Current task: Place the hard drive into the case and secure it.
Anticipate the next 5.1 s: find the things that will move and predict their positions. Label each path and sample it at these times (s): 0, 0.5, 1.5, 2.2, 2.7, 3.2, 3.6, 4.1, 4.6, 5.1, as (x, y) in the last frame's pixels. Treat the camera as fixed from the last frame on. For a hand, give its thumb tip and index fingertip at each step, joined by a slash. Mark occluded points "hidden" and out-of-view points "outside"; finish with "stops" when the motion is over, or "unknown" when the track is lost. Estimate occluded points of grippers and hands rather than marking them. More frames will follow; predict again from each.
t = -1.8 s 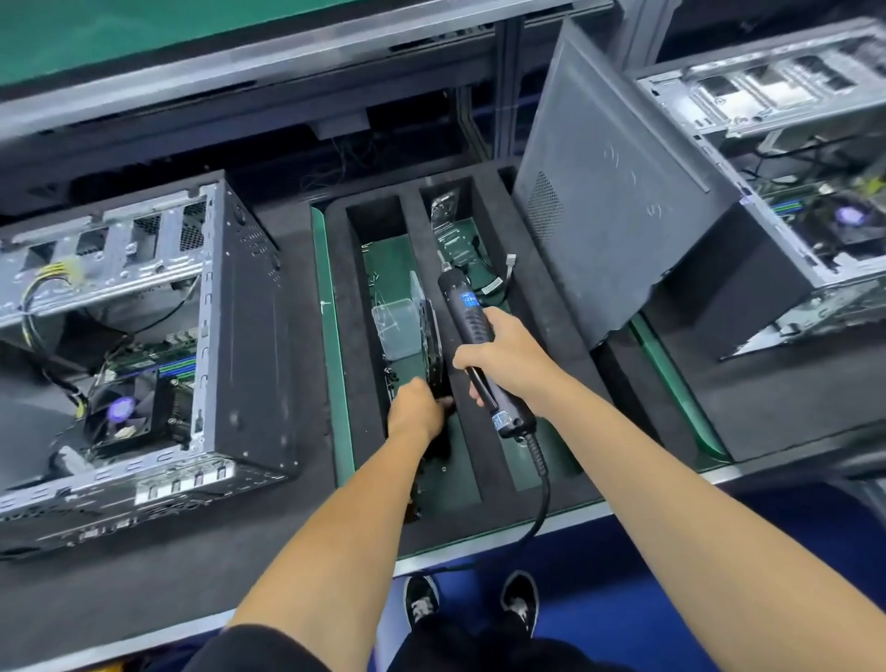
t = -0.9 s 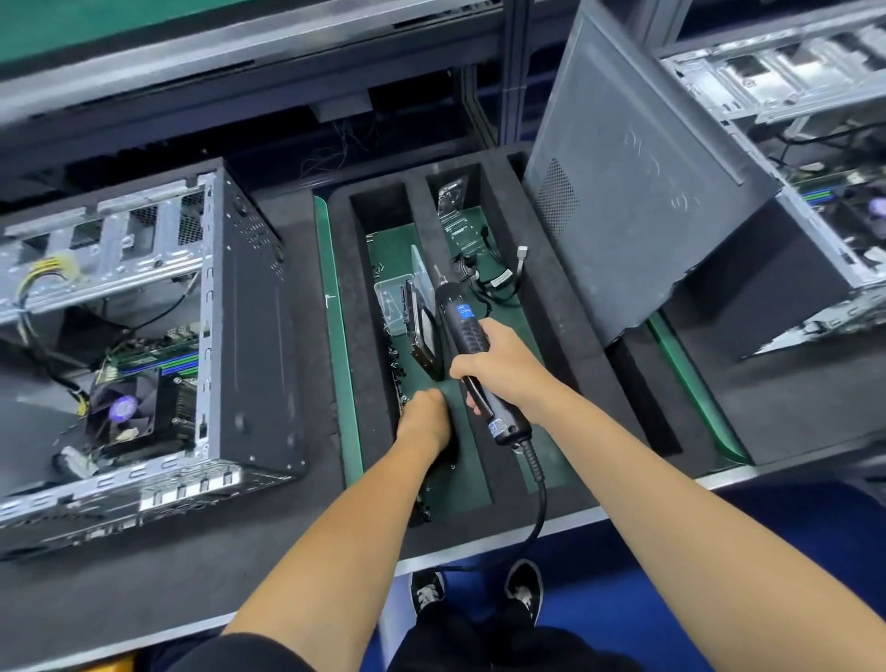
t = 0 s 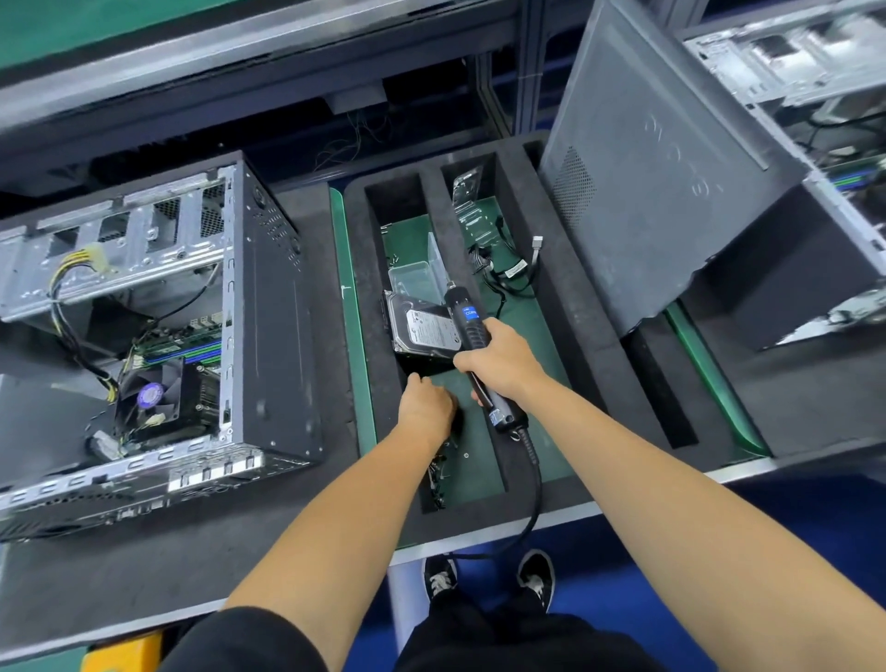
left hand: (436, 406)/(437, 397) (438, 415)/(446, 401) (451, 397)/(450, 392) (438, 488)/(448, 444) (452, 451)/(461, 446) (453, 452)/(462, 452) (452, 451)/(460, 446) (438, 427)/(449, 415) (445, 431)/(452, 426) (440, 405)/(436, 396)

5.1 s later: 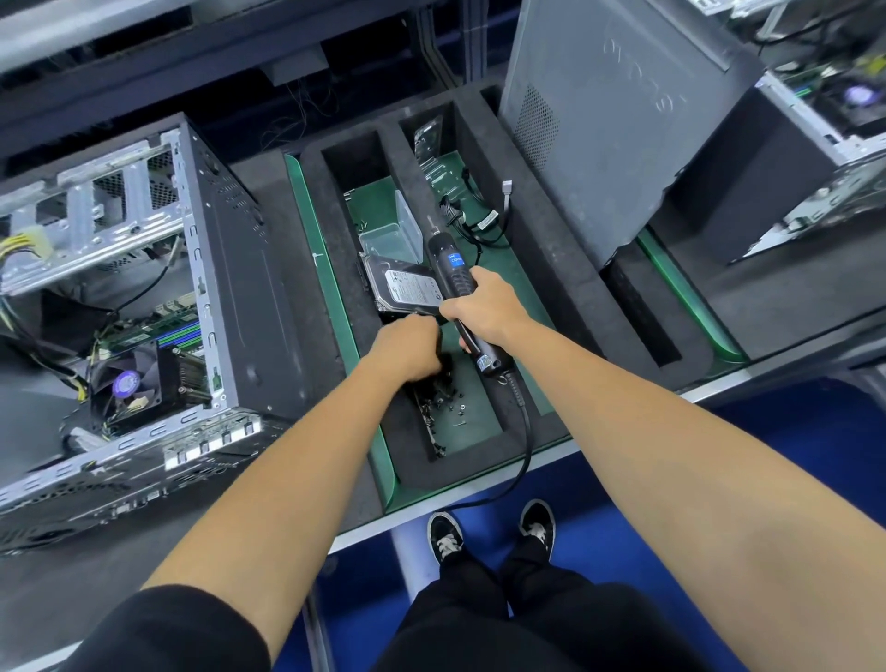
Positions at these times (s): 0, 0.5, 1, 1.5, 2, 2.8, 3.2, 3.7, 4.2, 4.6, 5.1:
black electric screwdriver: (467, 299) (468, 300) (468, 301) (469, 304) (464, 306) (126, 470) outside outside outside (172, 666) (179, 663)
left hand: (431, 359)/(426, 351) (426, 361)/(431, 354) (449, 377)/(454, 362) (456, 373)/(460, 362) (400, 263)/(402, 260) outside outside outside (19, 453)/(75, 441) (33, 446)/(34, 488) (25, 451)/(13, 497)
right hand: (446, 311)/(461, 296) (446, 311)/(459, 296) (447, 310)/(459, 297) (447, 311)/(459, 298) (437, 320)/(451, 306) (78, 527)/(90, 470) outside outside outside outside/(158, 658) outside/(161, 652)

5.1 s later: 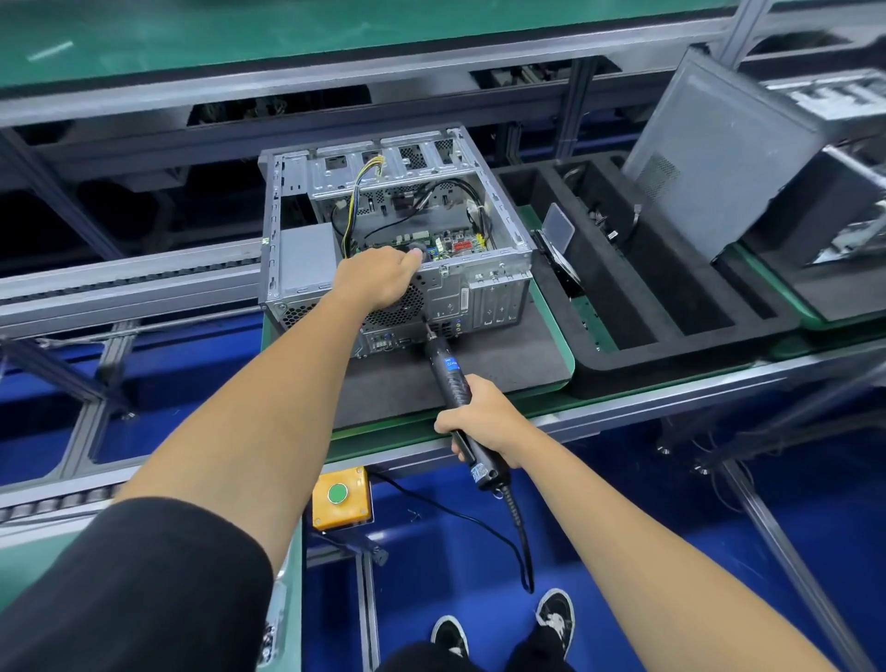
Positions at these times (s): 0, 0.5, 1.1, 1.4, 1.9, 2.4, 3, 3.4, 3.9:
black electric screwdriver: (465, 409) (464, 407) (461, 402) (462, 399) (642, 251) (679, 238) (636, 217) (633, 227) (656, 195)
hard drive: (559, 259) (559, 259) (559, 259) (559, 259) (559, 259) (559, 259) (559, 259) (570, 264) (604, 202)
left hand: (413, 247)/(390, 277) (412, 246)/(392, 277) (413, 246)/(390, 278) (413, 248)/(392, 280) (531, 146)/(524, 174) (581, 226)/(570, 237) (588, 199)/(598, 200) (595, 266)/(562, 241) (589, 210)/(576, 190)
right hand: (437, 426)/(452, 402) (438, 424)/(455, 400) (433, 418)/(448, 394) (432, 419)/(450, 393) (605, 261)/(622, 252) (661, 245)/(671, 234) (619, 224)/(626, 214) (615, 233)/(623, 224) (635, 198)/(645, 191)

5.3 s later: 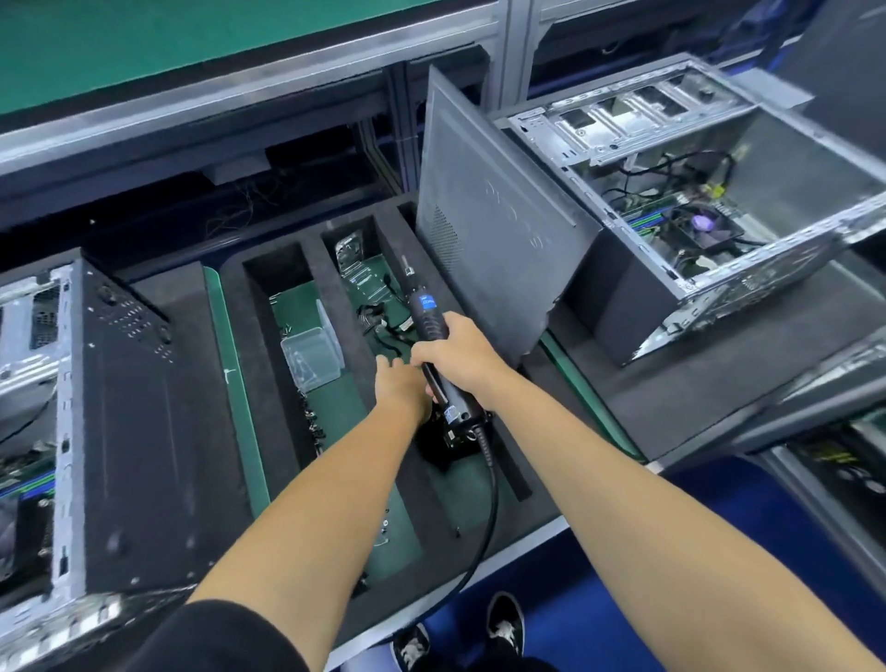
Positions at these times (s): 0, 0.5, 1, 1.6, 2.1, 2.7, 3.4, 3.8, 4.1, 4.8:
black electric screwdriver: (440, 346) (442, 348) (449, 357) (380, 363) (350, 411) (364, 417) stops
hard drive: (446, 423) (460, 419) (457, 428) (420, 417) stops
left hand: (418, 394)/(422, 368) (422, 383)/(416, 383) (426, 383)/(418, 380) (333, 350)/(339, 343) (310, 438)/(305, 427) (326, 420)/(331, 414) (339, 412)/(342, 407) (323, 418)/(316, 416) (319, 449)/(331, 436) (358, 454)/(362, 457)
right hand: (412, 354)/(427, 338) (415, 358)/(433, 344) (421, 363)/(437, 350) (351, 374)/(363, 363) (326, 424)/(341, 408) (342, 433)/(353, 415) stops

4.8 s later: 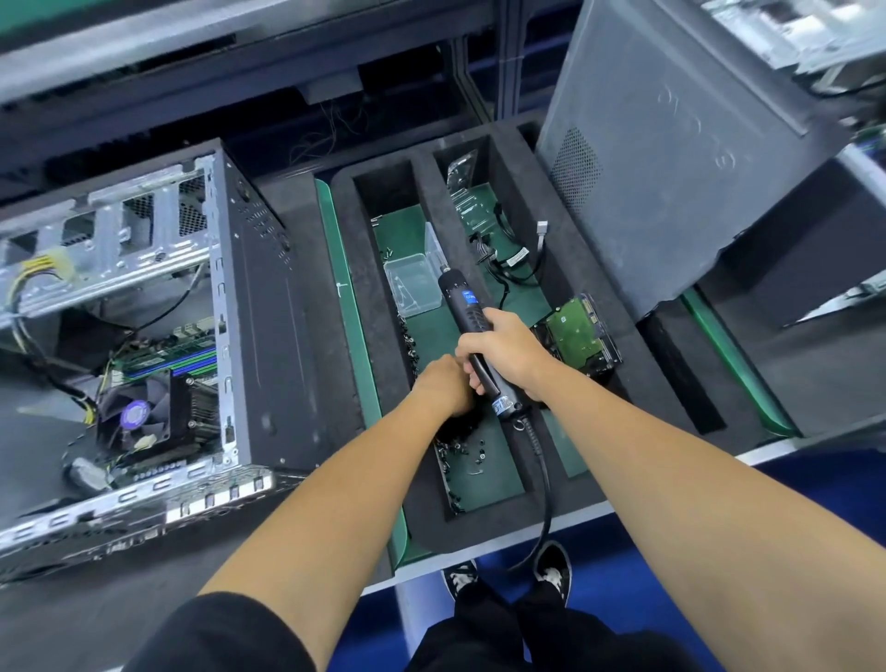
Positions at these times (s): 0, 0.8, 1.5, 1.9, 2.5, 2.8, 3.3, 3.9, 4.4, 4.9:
black electric screwdriver: (479, 341) (482, 341) (481, 340) (482, 339) (479, 341) (480, 342) (480, 343) (480, 342) (472, 343) (376, 334)
left hand: (461, 383)/(463, 387) (447, 362)/(444, 349) (437, 352)/(443, 347) (454, 369)/(460, 377) (449, 361)/(454, 359) (454, 475)/(456, 459) (465, 471)/(478, 457) (464, 441)/(467, 428) (396, 290)/(411, 294) (259, 205)/(259, 194)
right hand: (459, 353)/(470, 341) (459, 350)/(469, 338) (460, 350)/(470, 338) (460, 351)/(470, 338) (458, 352)/(469, 340) (458, 353)/(470, 340) (458, 353)/(469, 340) (458, 352)/(471, 338) (442, 354)/(461, 339) (330, 392)/(340, 337)

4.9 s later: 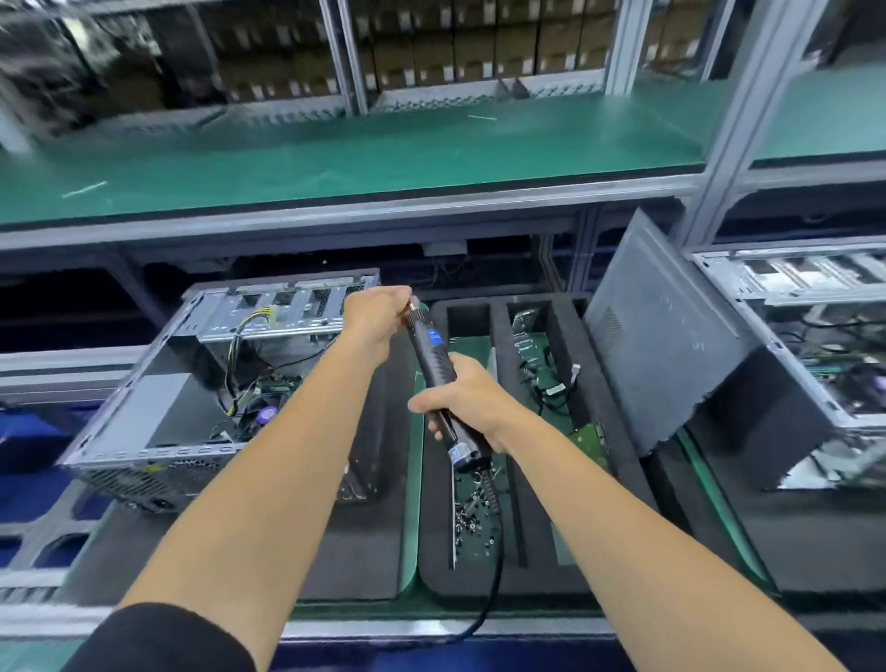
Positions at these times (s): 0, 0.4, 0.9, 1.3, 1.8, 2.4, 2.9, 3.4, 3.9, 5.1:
black electric screwdriver: (446, 382) (354, 419) (160, 503) (125, 556) (119, 607) (145, 656) (152, 638) (151, 638) (148, 638) (135, 633)
left hand: (401, 305)/(406, 299) (312, 307)/(317, 307) (135, 398)/(116, 415) (146, 430)/(145, 432) (139, 434)/(144, 446) (128, 491)/(136, 519) (137, 432)/(161, 439) (148, 437)/(154, 457) (150, 436)/(172, 442) (152, 436)/(174, 438)
right hand: (411, 407)/(426, 379) (318, 452)/(333, 416) (115, 533)/(138, 482) (54, 593)/(121, 530) (47, 645)/(113, 576) outside/(138, 624) (93, 666)/(145, 617) (95, 661)/(142, 621) (99, 660)/(137, 625) (83, 654)/(136, 615)

